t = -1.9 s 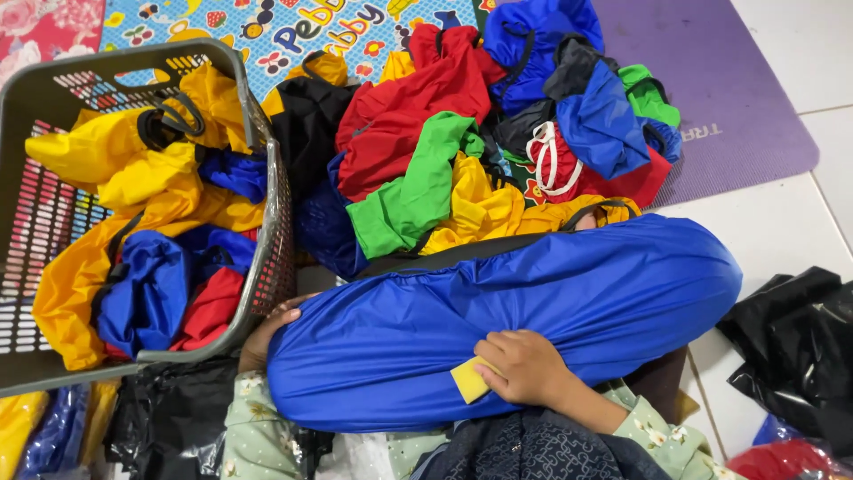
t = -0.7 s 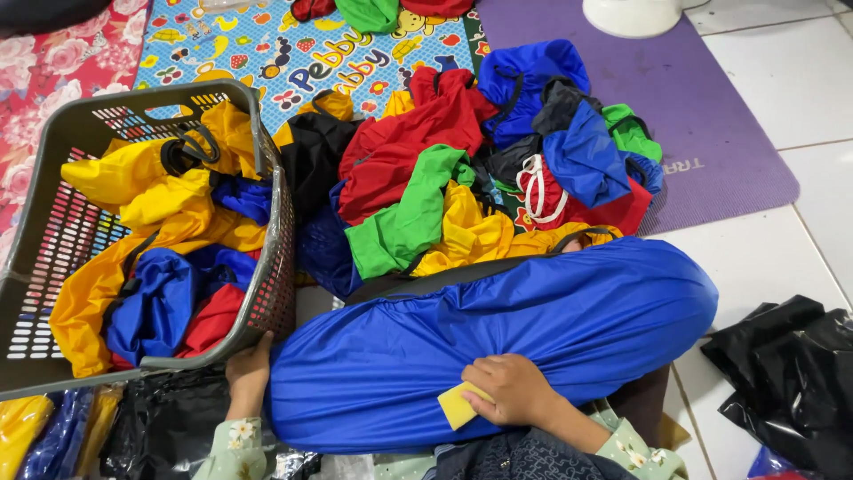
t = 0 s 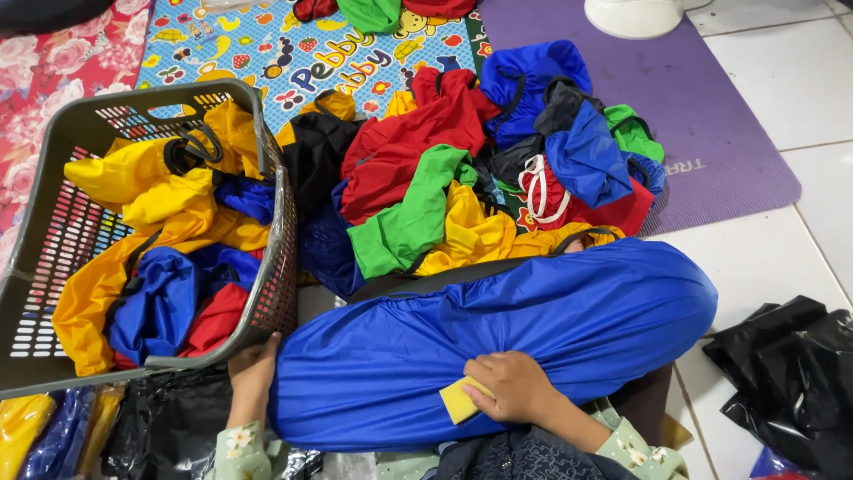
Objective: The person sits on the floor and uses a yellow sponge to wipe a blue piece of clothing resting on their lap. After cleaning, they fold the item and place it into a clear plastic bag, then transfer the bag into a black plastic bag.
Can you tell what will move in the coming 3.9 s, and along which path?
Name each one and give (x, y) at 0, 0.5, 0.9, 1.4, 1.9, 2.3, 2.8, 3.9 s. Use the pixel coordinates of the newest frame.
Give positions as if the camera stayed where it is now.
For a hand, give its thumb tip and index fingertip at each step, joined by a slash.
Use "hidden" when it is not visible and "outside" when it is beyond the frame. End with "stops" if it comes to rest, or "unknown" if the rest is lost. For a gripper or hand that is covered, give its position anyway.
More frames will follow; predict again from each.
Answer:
yellow sponge: (462, 399) (461, 403) (470, 412) (518, 381) (677, 309) (654, 326) outside (568, 198)
blue fabric seat cover with black elastic trim: (490, 344) (499, 344) (506, 349) (545, 346) (547, 331) (542, 332) (684, 353) (444, 258)
left hand: (279, 334)/(277, 352) (279, 344)/(268, 381) (269, 390)/(276, 428) (384, 369)/(366, 397) (467, 413)/(445, 354) (429, 371)/(431, 368) (534, 427)/(523, 418) (394, 306)/(386, 284)
right hand: (465, 388)/(476, 379) (464, 392)/(476, 383) (472, 401)/(483, 394) (522, 369)/(523, 364) (699, 312)/(696, 298) (650, 335)/(656, 317) outside (582, 214)/(564, 186)

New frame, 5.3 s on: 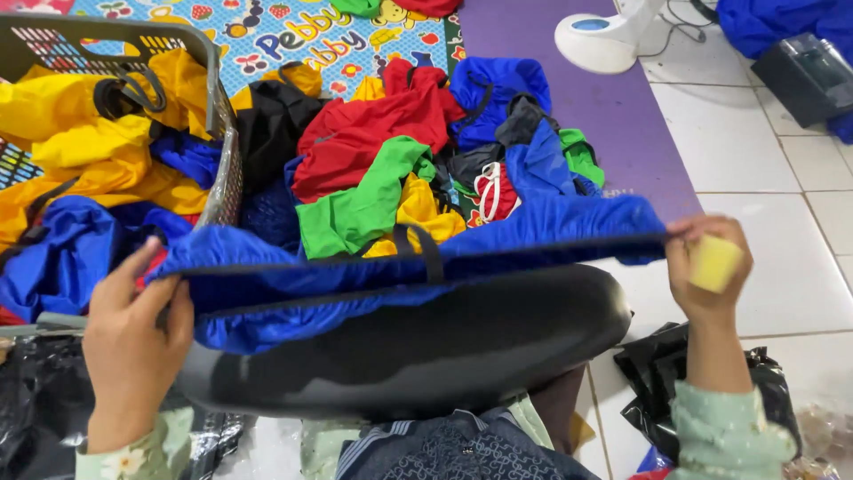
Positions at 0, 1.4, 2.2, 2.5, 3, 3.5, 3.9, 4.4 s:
yellow sponge: (714, 263) (625, 357) (633, 363) (616, 365) (633, 365) (602, 327) (624, 308) (577, 304)
blue fabric seat cover with black elastic trim: (413, 267) (404, 302) (410, 306) (403, 297) (408, 311) (401, 307) (408, 307) (399, 310)
left hand: (178, 287)/(180, 281) (332, 399)/(314, 375) (432, 323)/(443, 316) (416, 322)/(432, 316) (427, 371)/(433, 349) (518, 400)/(542, 352) (514, 390)/(538, 349) (461, 379)/(476, 338)
right hand: (679, 234)/(689, 236) (590, 360)/(588, 343) (597, 363)/(601, 353) (588, 372)/(591, 358) (599, 368)/(600, 356) (599, 343)/(617, 308) (623, 315)/(640, 310) (579, 315)/(590, 302)

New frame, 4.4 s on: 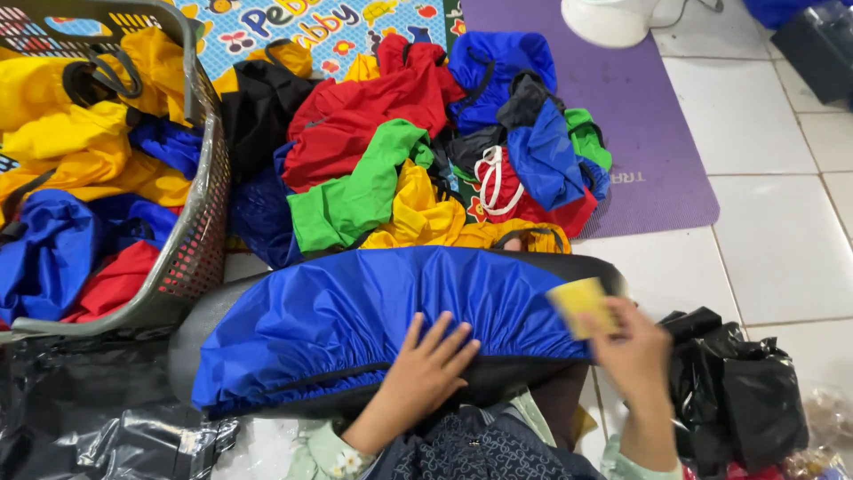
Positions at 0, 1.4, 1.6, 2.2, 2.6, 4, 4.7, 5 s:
yellow sponge: (584, 307) (426, 339) (482, 235) (358, 375) (327, 339) (543, 307) (395, 345) (514, 396)
blue fabric seat cover with black elastic trim: (397, 313) (405, 314) (403, 311) (404, 308) (396, 317) (394, 320) (478, 312) (439, 331)
left hand: (463, 385)/(478, 344) (461, 389)/(461, 358) (445, 395)/(439, 362) (407, 406)/(393, 379) (339, 402)/(330, 403) (222, 401)/(186, 408) (376, 382)/(347, 378) (316, 331)/(215, 354)
right hand: (586, 319)/(598, 305) (429, 340)/(433, 334) (484, 242)/(498, 242) (358, 365)/(366, 350) (329, 345)/(336, 330) (524, 319)/(561, 320) (379, 400)/(384, 366) (509, 367)/(522, 293)

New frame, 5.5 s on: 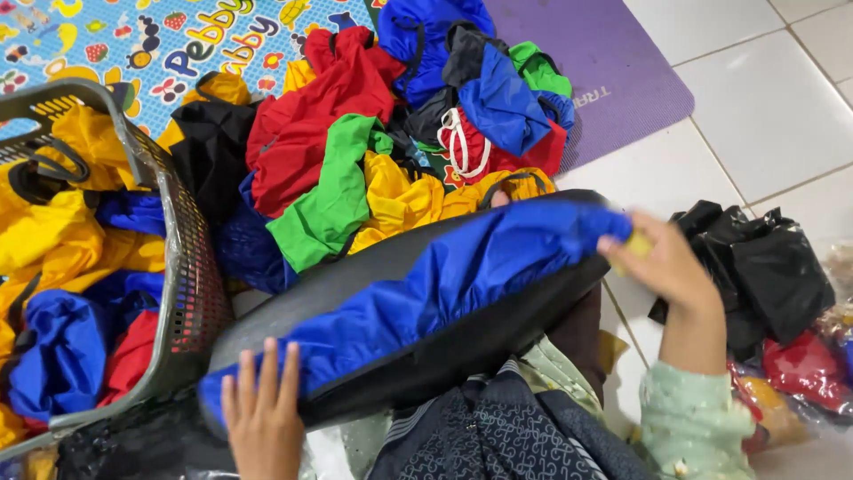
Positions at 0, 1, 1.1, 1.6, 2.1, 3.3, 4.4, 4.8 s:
yellow sponge: (632, 245) (670, 83) (726, 86) (634, 244) (653, 237) (513, 273) (472, 246) (426, 308)
blue fabric seat cover with black elastic trim: (420, 296) (400, 227) (386, 208) (418, 286) (413, 283) (403, 294) stops
left hand: (283, 389)/(293, 347) (141, 301)/(178, 285) (171, 324)/(186, 337) (263, 441)/(271, 413) (363, 370)/(363, 343) (472, 342)/(470, 330) (471, 339)/(467, 338) (466, 338)/(459, 352)
right hand: (601, 242)/(607, 241) (647, 100)/(641, 99) (694, 98)/(692, 94) (621, 260)/(620, 252) (635, 261)/(634, 245) (515, 283)/(511, 251) (475, 253)/(472, 226) (428, 312)/(420, 293)

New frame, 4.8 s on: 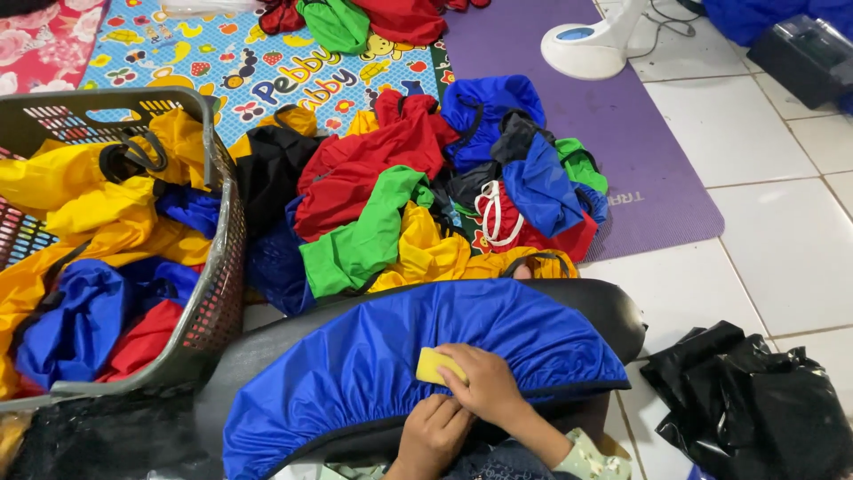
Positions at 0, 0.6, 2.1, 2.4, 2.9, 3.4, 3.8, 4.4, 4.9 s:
yellow sponge: (440, 365) (495, 295) (400, 382) (410, 389) (351, 334) (270, 370) (323, 412) (187, 421) (111, 460)
blue fabric seat cover with black elastic trim: (420, 344) (422, 355) (418, 347) (427, 347) (429, 355) stops
left hand: (474, 405)/(465, 418) (450, 423)/(442, 413) (396, 408)/(382, 383) (403, 389)/(402, 367) (353, 350)/(338, 347) (276, 379)/(250, 365) (324, 433)/(311, 402) (192, 425)/(164, 437) (131, 460)/(92, 470)
right hand: (441, 370)/(437, 348) (489, 303)/(503, 275) (401, 392)/(414, 372) (398, 403)/(419, 387) (390, 444)/(369, 422) stops

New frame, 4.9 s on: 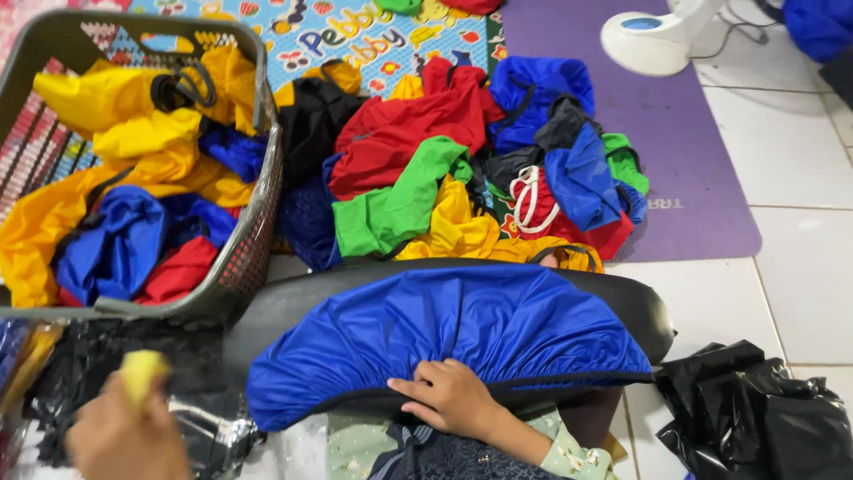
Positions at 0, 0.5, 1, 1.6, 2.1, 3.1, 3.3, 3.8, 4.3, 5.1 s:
yellow sponge: (143, 375) (518, 401) (566, 424) (476, 393) (507, 363) (510, 343) (571, 296) (522, 320) (512, 360) (552, 305)
blue fabric seat cover with black elastic trim: (450, 327) (444, 324) (450, 333) (429, 327) (423, 326) stops
left hand: (160, 378)/(125, 381) (519, 414)/(512, 388) (563, 434)/(555, 406) (468, 406)/(461, 382) (498, 382)/(494, 345) (509, 389)/(495, 383) stops
right hand: (405, 404)/(390, 380) (665, 356)/(686, 339) (628, 349)/(635, 348) (473, 355)/(467, 352) (490, 359)/(492, 347) (508, 347)/(526, 348) (568, 298)/(586, 308) (522, 323)/(538, 327) (508, 362)/(528, 364) (551, 305)/(563, 311)

